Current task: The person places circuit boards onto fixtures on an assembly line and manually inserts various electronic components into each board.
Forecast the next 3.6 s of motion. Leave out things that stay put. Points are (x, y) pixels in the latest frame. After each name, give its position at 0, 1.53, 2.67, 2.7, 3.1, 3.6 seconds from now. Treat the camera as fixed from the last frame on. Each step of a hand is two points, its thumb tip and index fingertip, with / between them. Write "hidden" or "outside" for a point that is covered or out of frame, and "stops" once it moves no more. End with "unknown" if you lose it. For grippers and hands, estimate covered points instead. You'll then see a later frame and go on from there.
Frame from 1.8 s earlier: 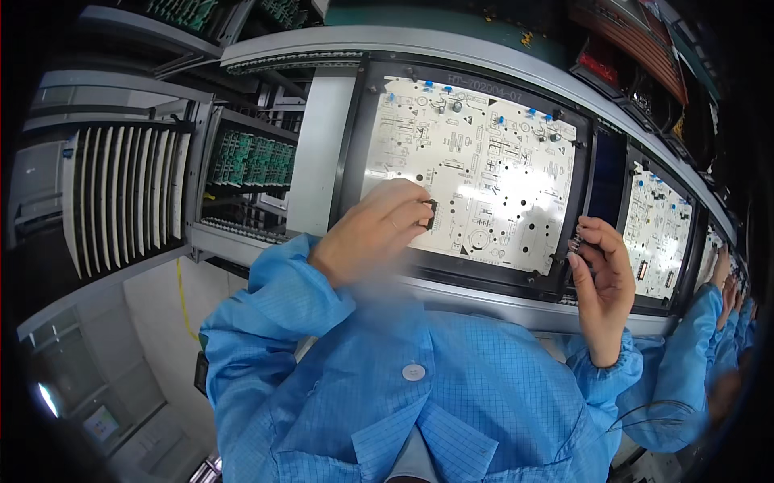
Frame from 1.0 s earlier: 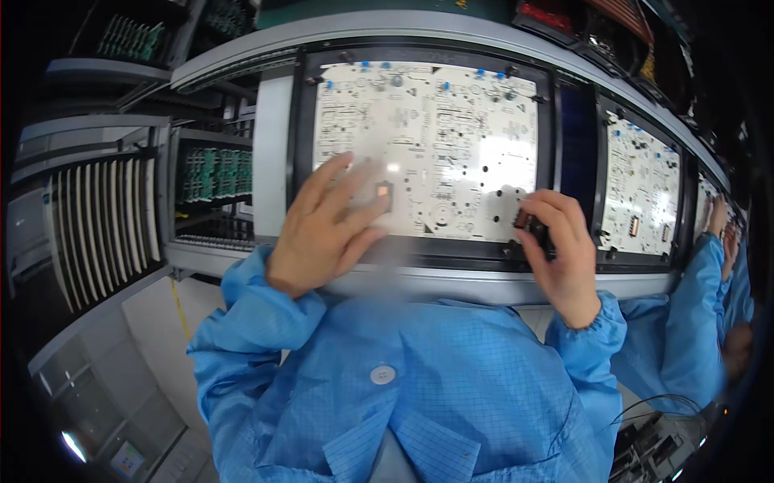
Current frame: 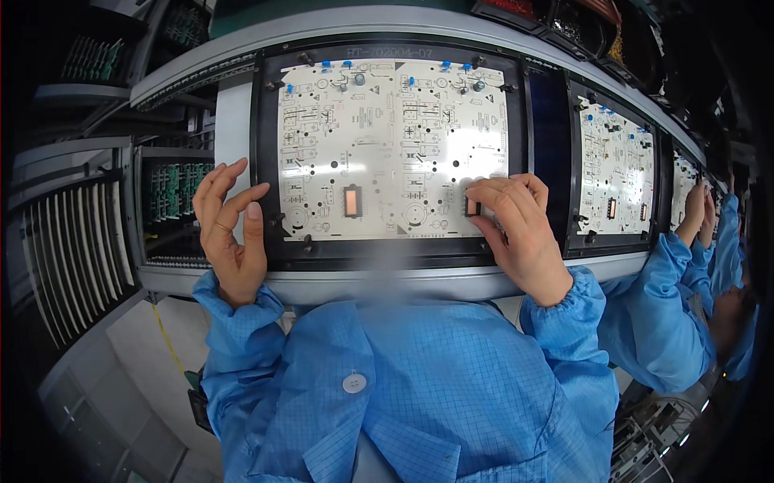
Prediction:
small black transformer with copper top: (473, 204) (494, 208) stops
left hand: (253, 203)/(262, 186) (409, 70)/(410, 49) outside outside outside outside
right hand: (484, 217)/(478, 196) (589, 42)/(586, 38) (587, 37)/(585, 33) (587, 39)/(584, 35) (517, 157)/(510, 146) (514, 171)/(498, 154)

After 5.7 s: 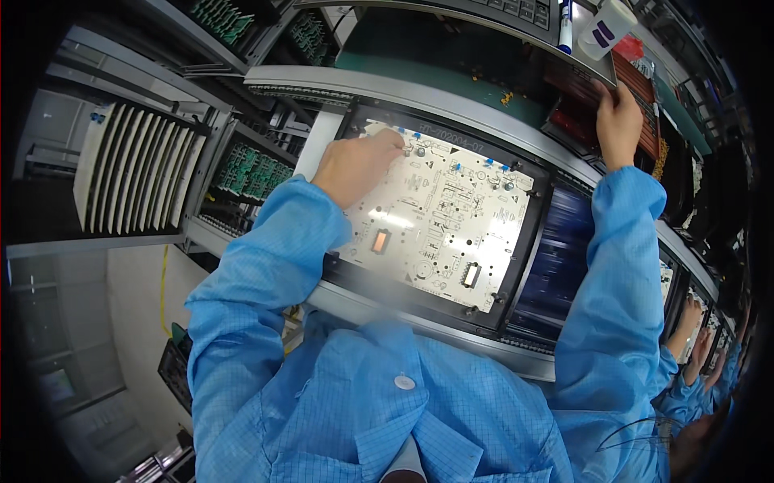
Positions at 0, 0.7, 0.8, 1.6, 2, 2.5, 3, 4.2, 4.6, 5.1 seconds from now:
left hand: (398, 152)/(397, 146) (280, 200)/(287, 183) (244, 257)/(247, 240) (269, 479)/(270, 473) (265, 459)/(266, 455) (296, 389)/(299, 384) (247, 403)/(246, 398) (163, 337)/(155, 325) (452, 173)/(459, 165) (460, 190)/(461, 182)
right hand: (597, 84)/(603, 83) (481, 181)/(483, 175) (495, 174)/(497, 165) (307, 200)/(308, 182) (434, 206)/(440, 184) (530, 228)/(533, 216) (530, 250)/(534, 240) (551, 250)/(547, 248) (585, 266)/(580, 256) unknown

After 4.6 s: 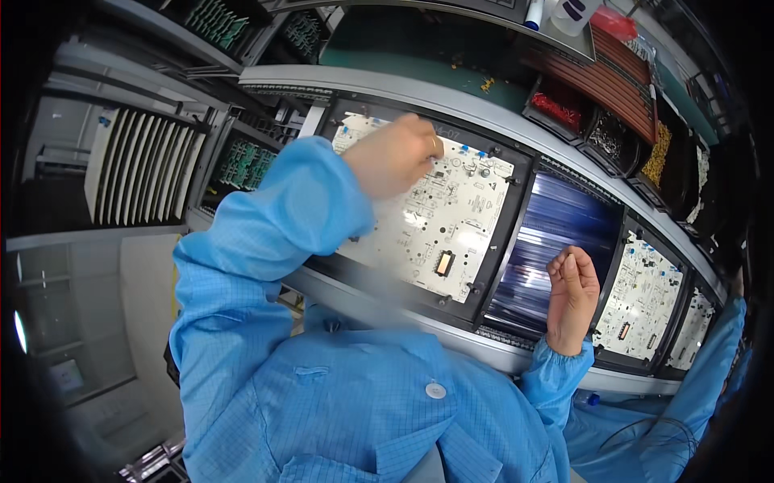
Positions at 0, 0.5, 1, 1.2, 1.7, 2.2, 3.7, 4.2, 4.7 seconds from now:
small black capacitor: hidden (441, 171) (465, 164) (466, 164) (469, 166) (469, 168) hidden hidden (470, 169)
small metal pins: (570, 251) (561, 251) (551, 250) (551, 250) (547, 250) hidden (540, 247) (547, 241) (518, 220)
left hand: (426, 161)/(433, 152) (437, 177)/(439, 169) (458, 170)/(460, 164) (458, 170)/(460, 164) (459, 172)/(463, 165) (459, 172)/(461, 169) (461, 177)/(463, 171) (449, 194)/(461, 180) (370, 148)/(376, 138)

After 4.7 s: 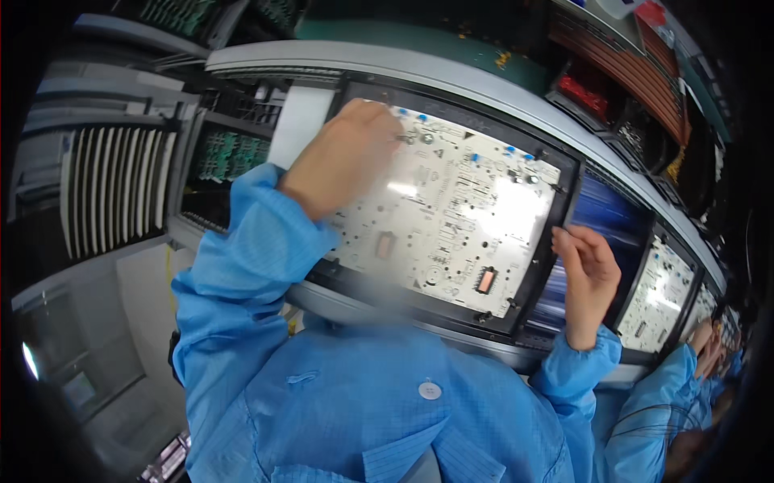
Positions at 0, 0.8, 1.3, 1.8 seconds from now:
small metal pins: (558, 229) (532, 214) (533, 214) hidden
left hand: (387, 146)/(394, 132) (377, 144)/(379, 130) (376, 148)/(380, 134) (369, 140)/(373, 132)
right hand: (561, 240)/(568, 224) (539, 226)/(543, 214) (541, 231)/(540, 215) (543, 267)/(553, 254)

